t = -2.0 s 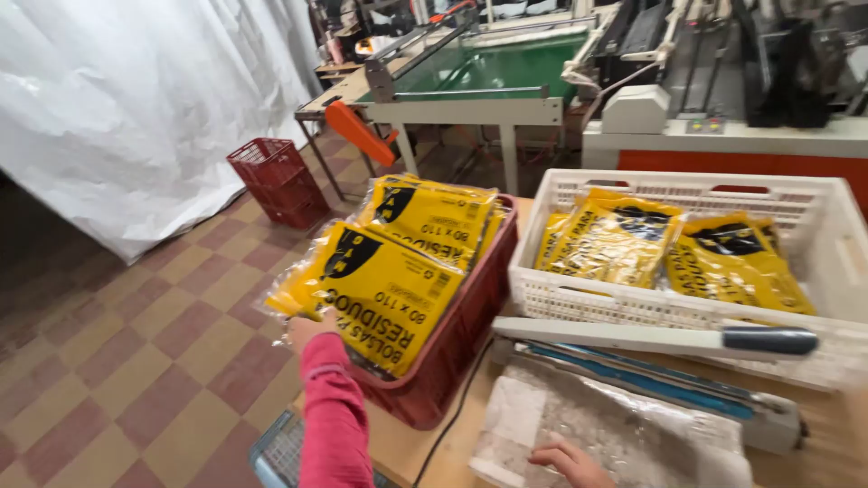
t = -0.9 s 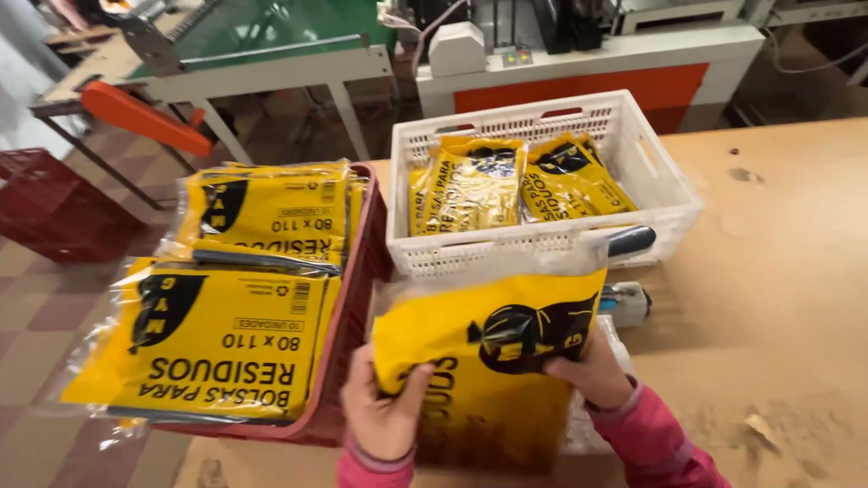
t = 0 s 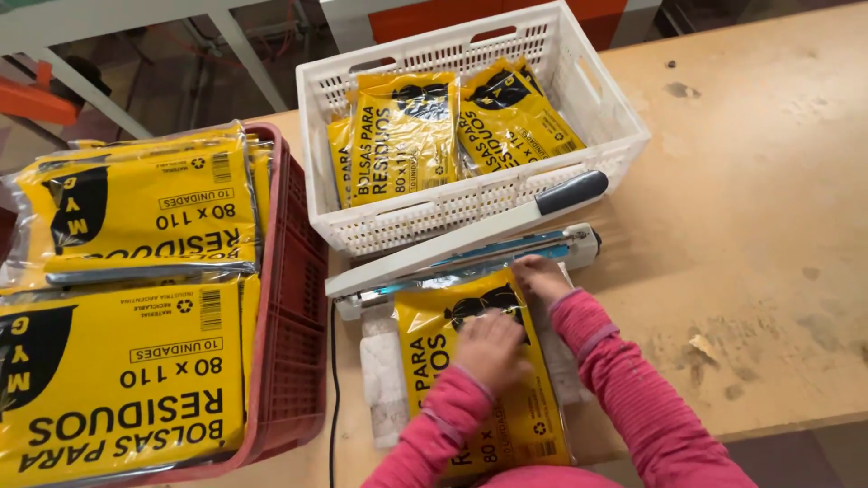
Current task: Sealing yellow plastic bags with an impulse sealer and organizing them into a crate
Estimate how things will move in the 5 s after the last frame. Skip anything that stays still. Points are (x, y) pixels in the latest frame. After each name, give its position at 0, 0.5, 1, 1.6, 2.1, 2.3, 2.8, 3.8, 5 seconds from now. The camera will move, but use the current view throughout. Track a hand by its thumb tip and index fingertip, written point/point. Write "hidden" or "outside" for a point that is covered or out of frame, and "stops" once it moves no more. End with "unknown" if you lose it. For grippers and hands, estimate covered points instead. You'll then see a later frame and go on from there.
impulse sealer lever arm: (468, 236) (468, 236) (468, 236) (468, 236) (468, 236) (468, 236) (469, 258) (470, 238) (478, 284)
left hand: (532, 358)/(521, 325) (552, 390)/(545, 336) (399, 322)/(378, 317) (401, 305)/(390, 310) (397, 307)/(389, 310) (397, 307)/(390, 312) (397, 308)/(390, 309) (424, 324)/(408, 343) (435, 327)/(400, 333)
right hand: (507, 269)/(508, 271) (506, 266)/(512, 272) (506, 274)/(514, 274) (521, 264)/(528, 266) (518, 255)/(521, 253) (505, 257)/(506, 259) (467, 237)/(486, 243) (463, 251)/(484, 248) (467, 242)/(483, 239)

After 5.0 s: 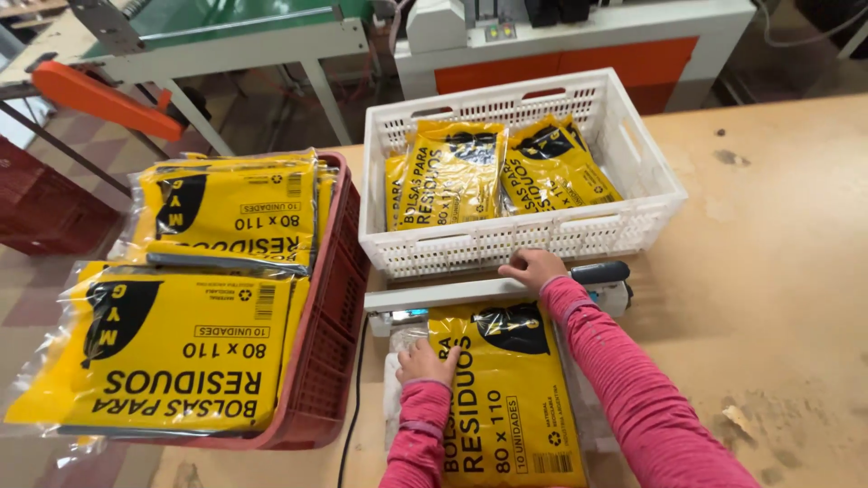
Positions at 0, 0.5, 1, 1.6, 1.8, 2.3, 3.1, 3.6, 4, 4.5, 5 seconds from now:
yellow plastic bag pack: (505, 393) (508, 391) (501, 390) (496, 374) (494, 282) (433, 170) stops
yellow plastic bag pack: (170, 352) (170, 352) (170, 352) (170, 352) (170, 352) (170, 352) (155, 317) (472, 370) (498, 396) (502, 408) (509, 409)
impulse sealer lever arm: (496, 287) (508, 264) stops
left hand: (459, 347)/(426, 348) (452, 361)/(441, 357) (414, 333)/(417, 338) (379, 330)/(382, 324) (323, 376)/(322, 369) (178, 418)/(141, 429) (128, 330)/(86, 347) (412, 361)/(382, 339) (439, 322)/(434, 337) (429, 323)/(425, 329) (430, 323)/(421, 326)
right hand: (498, 269)/(514, 269) (539, 323)/(551, 300) (542, 389)/(539, 365) (549, 378)/(547, 358) (542, 289)/(544, 268) (486, 129)/(505, 112) (471, 388)/(464, 365) (528, 380)/(531, 350) (539, 349)/(549, 336) (544, 312)/(545, 310) (556, 303)/(563, 303)

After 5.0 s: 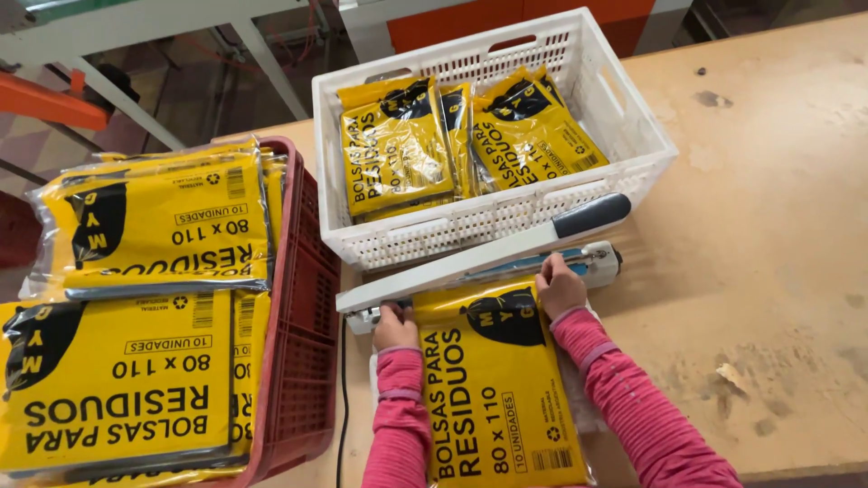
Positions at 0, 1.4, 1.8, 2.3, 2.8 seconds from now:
left hand: (409, 309)/(400, 313) (409, 307)/(401, 311) (422, 331)/(409, 332) (437, 345)/(419, 356) (441, 349)/(416, 354)
right hand: (538, 276)/(545, 275) (483, 253)/(504, 256) (477, 257)/(505, 258) stops

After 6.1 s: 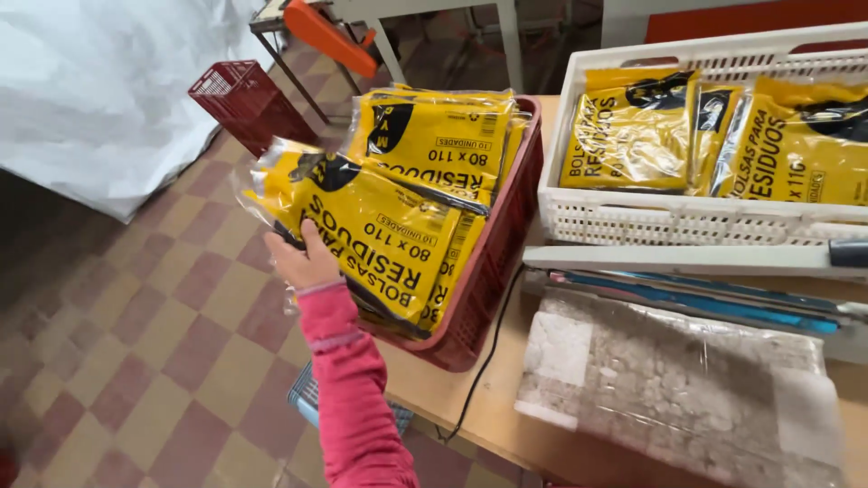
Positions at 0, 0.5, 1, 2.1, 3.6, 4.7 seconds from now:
yellow plastic bag pack: (355, 233) (564, 291) (658, 395) (649, 412) (653, 396) (653, 393)
impulse sealer lever arm: (719, 258) (719, 258) (719, 258) (719, 258) (695, 258) (688, 265)
left hand: (302, 225)/(274, 229) (482, 342)/(463, 313) (592, 334)/(577, 319) (576, 305)/(569, 307) (591, 312)/(577, 321) (608, 344)/(577, 333)

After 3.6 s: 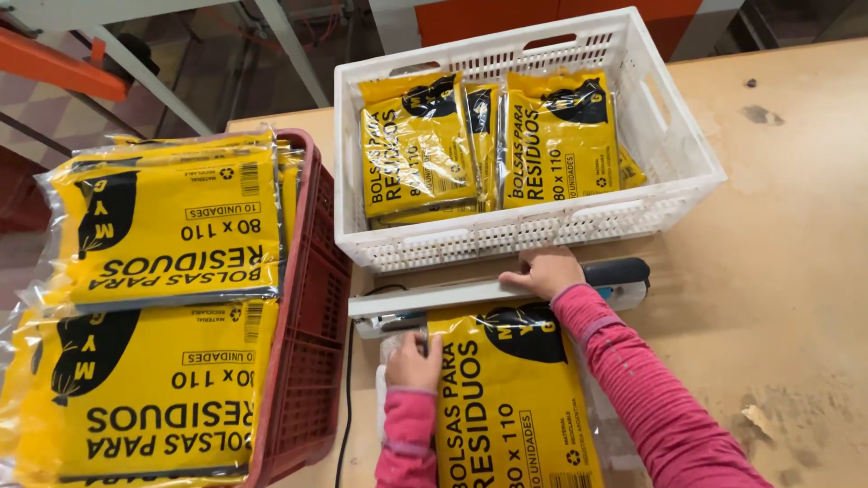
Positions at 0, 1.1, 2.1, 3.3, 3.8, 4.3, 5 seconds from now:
yellow plastic bag pack: (509, 400) (507, 401) (515, 399) (576, 143) stops
yellow plastic bag pack: (165, 226) (165, 226) (165, 226) (185, 227) (155, 227) (458, 399) (524, 428)
impulse sealer lever arm: (498, 287) (498, 285) (554, 321) stops
left hand: (436, 339)/(428, 350) (459, 368)/(430, 363) (456, 384)/(444, 382) (139, 281)/(146, 302) (120, 241)/(87, 234) (370, 415)/(343, 408) (438, 329)/(433, 329)
right hand: (497, 278)/(528, 278) (496, 281)/(526, 278) (531, 302)/(537, 290) (677, 185)/(677, 161) (642, 440)/(623, 419) (548, 388)/(532, 316) (556, 324)/(563, 320)

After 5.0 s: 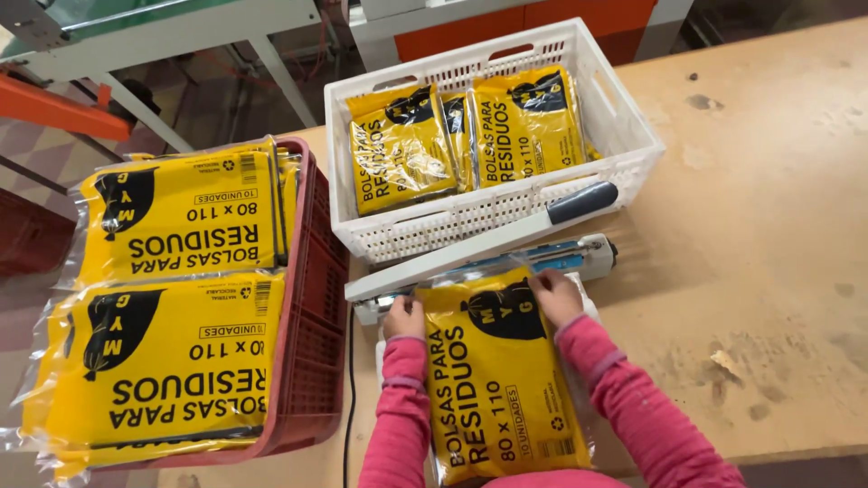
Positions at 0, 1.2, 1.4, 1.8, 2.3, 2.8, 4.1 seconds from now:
left hand: (421, 303)/(416, 305) (415, 302)/(404, 311) (416, 303)/(405, 312) (415, 304)/(405, 312) (436, 328)/(416, 326) (435, 343)/(425, 350) (447, 346)/(432, 345)
right hand: (522, 285)/(529, 284) (541, 264)/(541, 259) (521, 251)/(524, 251) (481, 238)/(503, 244) (478, 251)/(503, 253) (479, 254)/(502, 252) (487, 234)/(491, 236)

